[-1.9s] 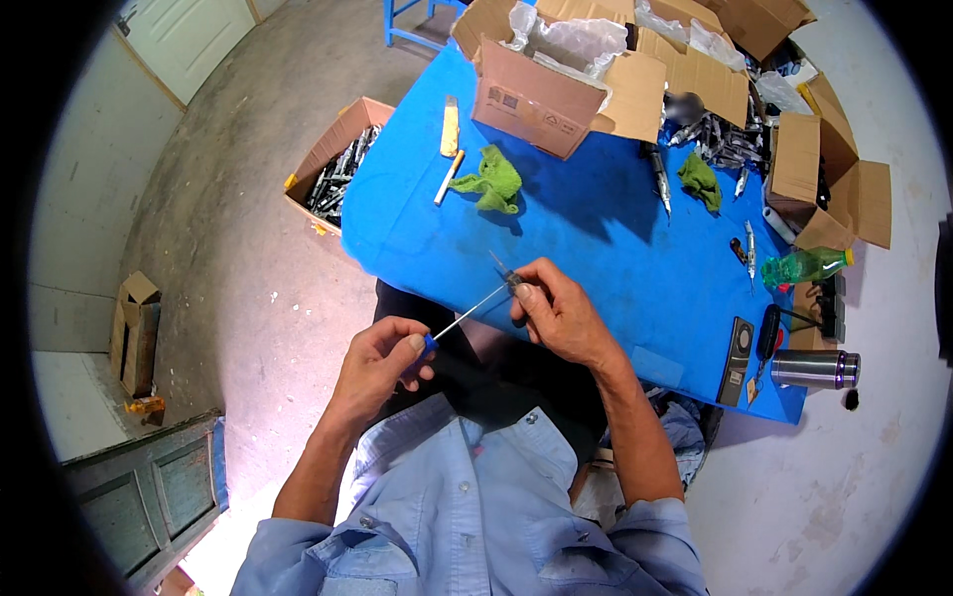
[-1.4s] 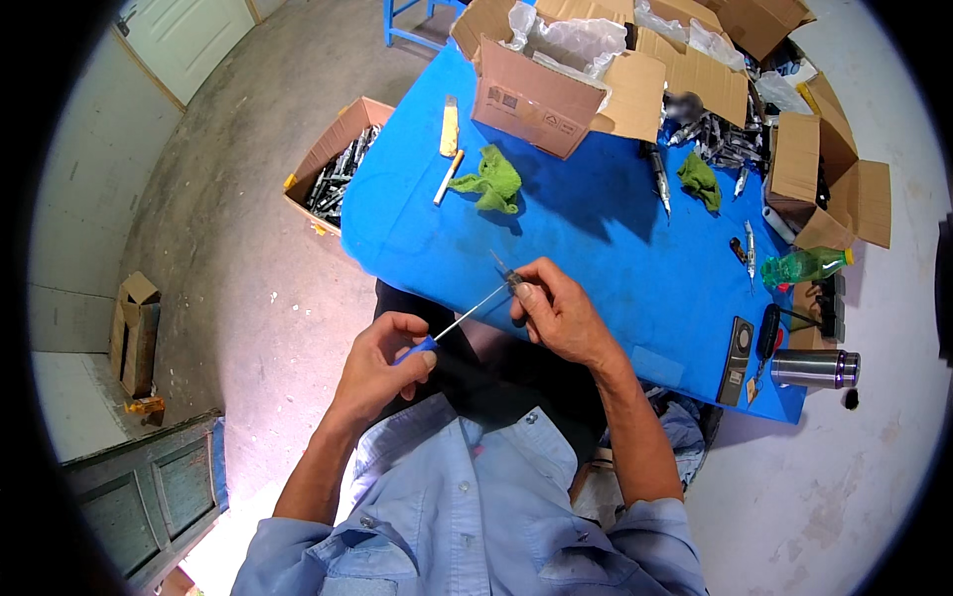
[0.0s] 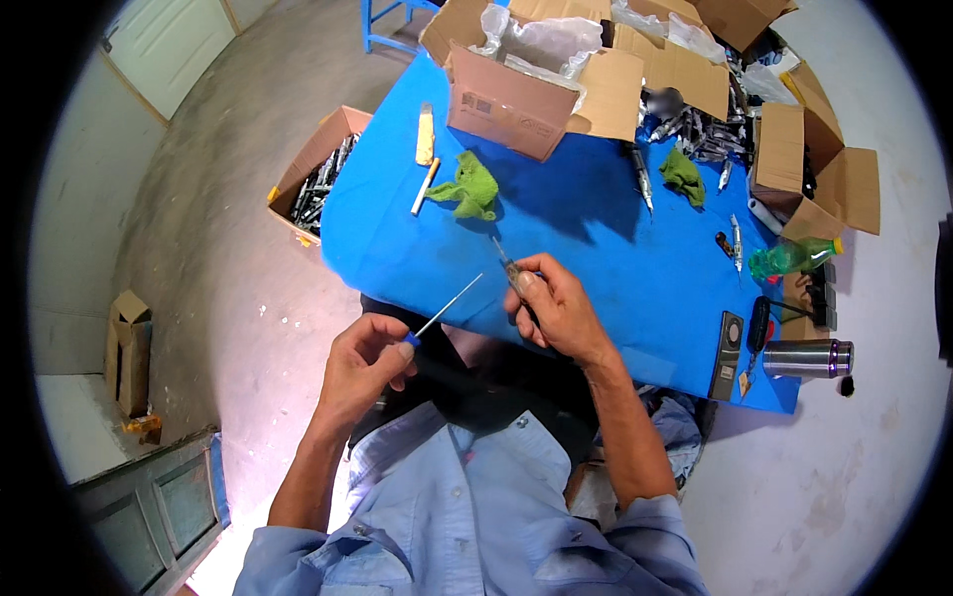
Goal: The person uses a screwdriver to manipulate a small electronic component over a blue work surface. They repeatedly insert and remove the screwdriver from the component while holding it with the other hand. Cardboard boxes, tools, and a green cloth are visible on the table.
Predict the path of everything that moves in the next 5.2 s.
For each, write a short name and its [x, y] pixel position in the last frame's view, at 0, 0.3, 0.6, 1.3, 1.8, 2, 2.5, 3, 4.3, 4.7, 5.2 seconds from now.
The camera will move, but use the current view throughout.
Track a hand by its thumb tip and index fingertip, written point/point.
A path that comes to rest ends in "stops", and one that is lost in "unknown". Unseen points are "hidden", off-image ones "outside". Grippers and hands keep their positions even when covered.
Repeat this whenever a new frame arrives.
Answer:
blue-handled screwdriver: [423, 329] [429, 304] [410, 170] [480, 27] [468, 28] [468, 27] [472, 27] [467, 22] [460, 347] [484, 370] [480, 368]
clear and black voltage tester pen: [517, 280] [532, 276] [540, 260] [661, 77] [554, 30] [552, 29] [556, 35] [552, 36] [572, 332] [582, 356] [575, 343]
left hand: [410, 346]/[406, 335] [410, 320]/[407, 308] [385, 194]/[381, 182] [459, 24]/[462, 21] [440, 27]/[447, 24] [439, 27]/[446, 24] [448, 28]/[453, 23] [439, 23]/[448, 20] [423, 378]/[438, 346] [445, 396]/[473, 371] [443, 393]/[467, 374]
right hand: [523, 278]/[511, 279] [537, 269]/[523, 268] [541, 265]/[534, 252] [636, 76]/[624, 79] [548, 45]/[537, 36] [542, 46]/[533, 38] [537, 54]/[539, 49] [542, 48]/[543, 43] [590, 316]/[560, 280] [598, 342]/[569, 305] [588, 343]/[567, 302]

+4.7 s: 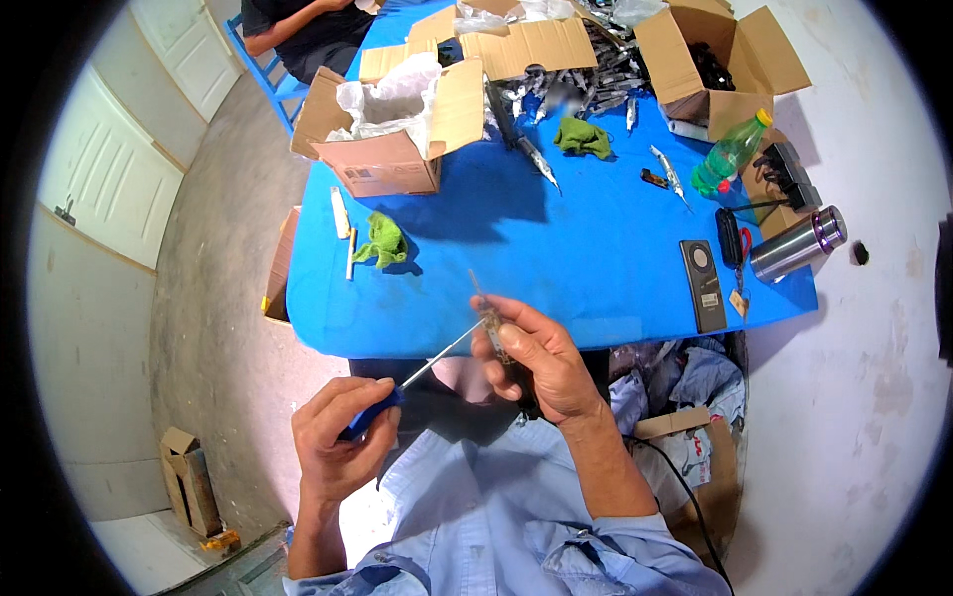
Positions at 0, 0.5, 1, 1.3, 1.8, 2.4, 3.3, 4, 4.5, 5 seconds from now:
blue-handled screwdriver: [408, 381] [406, 381] [408, 379] [413, 380] [435, 419] [433, 397] [433, 400] [425, 401] [431, 399] [435, 401]
clear and black voltage tester pen: [502, 343] [495, 334] [494, 327] [492, 330] [502, 383] [493, 369] stops
left hand: [389, 412]/[390, 383] [389, 410]/[390, 388] [392, 414]/[402, 392] [392, 411]/[404, 390] [409, 445]/[428, 418] [408, 429]/[431, 394] [411, 431]/[426, 402] [420, 406]/[416, 403] [413, 426]/[430, 402] [406, 429]/[433, 401]
right hand: [505, 326]/[477, 303] [499, 330]/[478, 302] [497, 331]/[481, 299] [492, 338]/[480, 306] [501, 390]/[491, 377] [486, 377]/[474, 375] [489, 382]/[496, 351] [491, 383]/[499, 355] [487, 385]/[497, 360] [487, 384]/[497, 370]

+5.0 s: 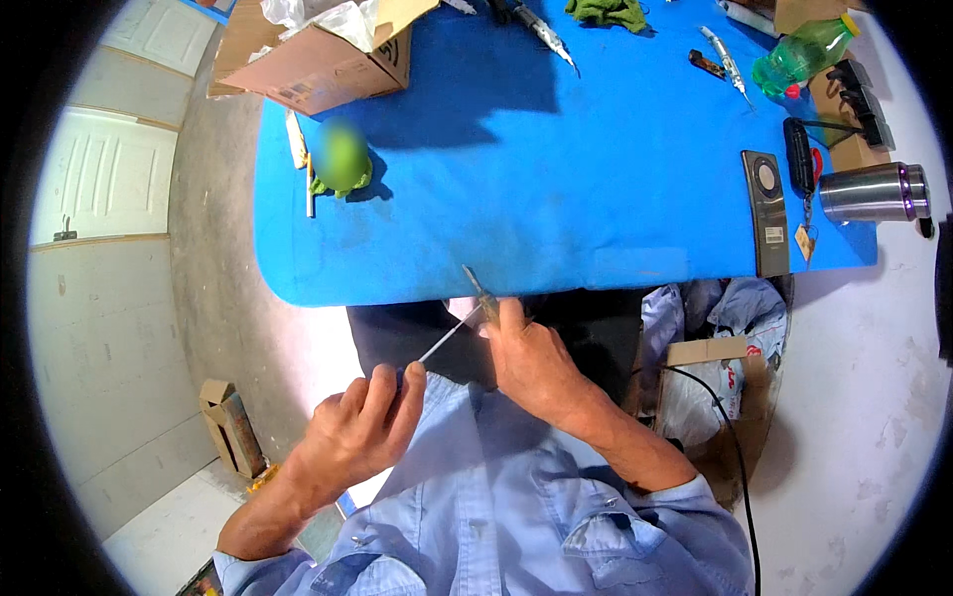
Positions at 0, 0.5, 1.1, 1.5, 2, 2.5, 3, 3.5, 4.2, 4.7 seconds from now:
left hand: [388, 397]/[413, 367] [406, 393]/[413, 365] [411, 378]/[410, 360] [402, 397]/[413, 373] [403, 371]/[412, 369] [414, 388]/[399, 364] [404, 400]/[419, 368] [408, 364]/[410, 365] [407, 371]/[408, 367] [423, 386]/[416, 358]

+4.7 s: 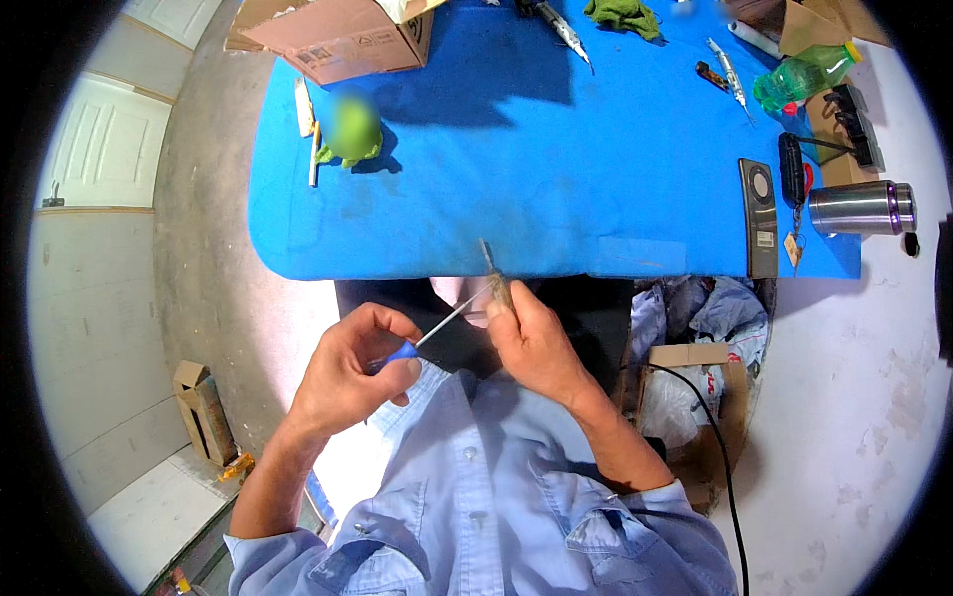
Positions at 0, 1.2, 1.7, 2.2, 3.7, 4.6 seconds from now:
blue-handled screwdriver: [417, 344] [421, 355] [418, 369] stops
clear and black voltage tester pen: [502, 292] [515, 319] [509, 323] [506, 318] [505, 316] [505, 330]
left hand: [420, 365]/[413, 336] [400, 397]/[404, 366] [401, 408]/[402, 379] stops
right hand: [492, 306]/[492, 301] [522, 304]/[485, 282] [514, 313]/[480, 288] [511, 316]/[480, 290] [513, 313]/[478, 291] [518, 304]/[472, 294]

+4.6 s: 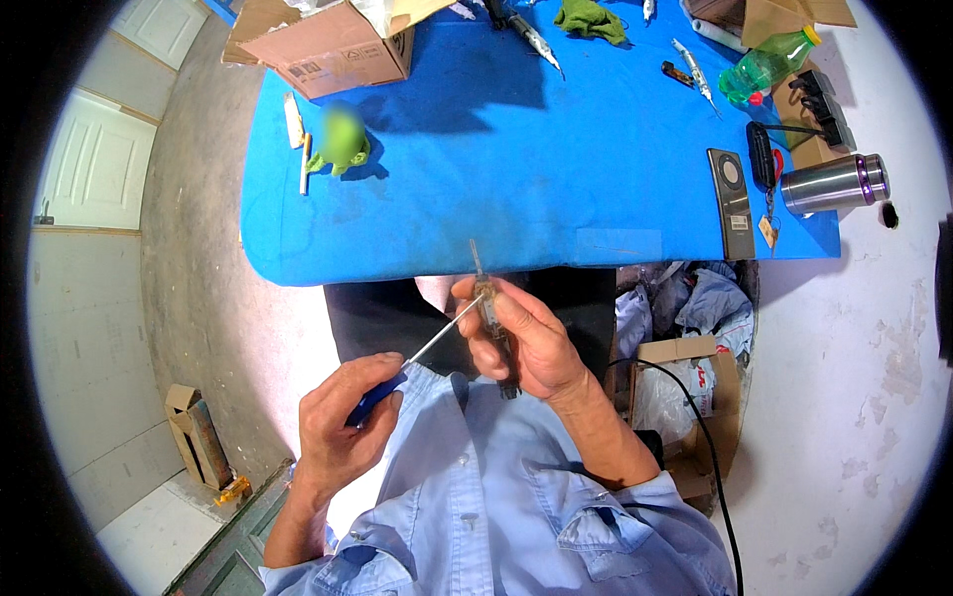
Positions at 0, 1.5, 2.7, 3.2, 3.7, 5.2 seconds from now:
clear and black voltage tester pen: [493, 320] [489, 304] [485, 293] stops
left hand: [393, 398]/[396, 367] [396, 396]/[395, 367] [390, 382]/[417, 349] [385, 374]/[415, 346] [387, 389]/[419, 345] [410, 357]/[417, 350]
right hand: [504, 294]/[459, 288] [491, 303]/[463, 281] [481, 305]/[480, 288] [483, 309]/[481, 287] [479, 309]/[485, 287] [479, 308]/[490, 289]

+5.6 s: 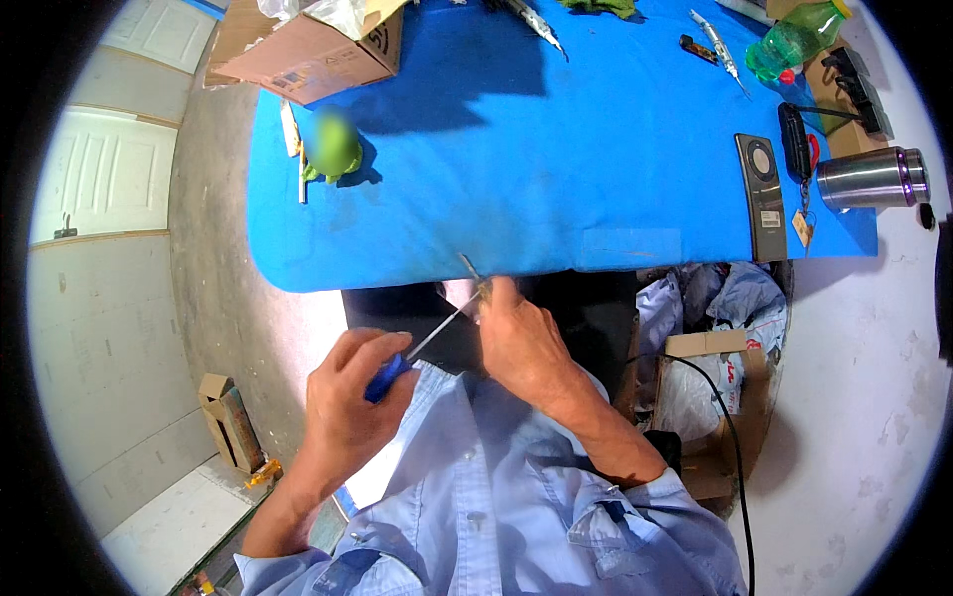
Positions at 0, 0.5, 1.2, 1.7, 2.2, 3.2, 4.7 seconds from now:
clear and black voltage tester pen: [485, 291] [483, 294] [482, 294] [487, 290] [488, 295] [499, 308] [499, 302]
left hand: [408, 373]/[406, 346] [393, 395]/[416, 366] [403, 357]/[414, 360] [413, 383]/[404, 362] [405, 388]/[408, 367] [392, 390]/[410, 362] [414, 371]/[417, 348]
right hand: [485, 309]/[493, 279] [482, 313]/[497, 294] [484, 313]/[495, 296] [485, 309]/[498, 282] [486, 308]/[489, 287] [502, 333]/[482, 299] [505, 329]/[508, 284]

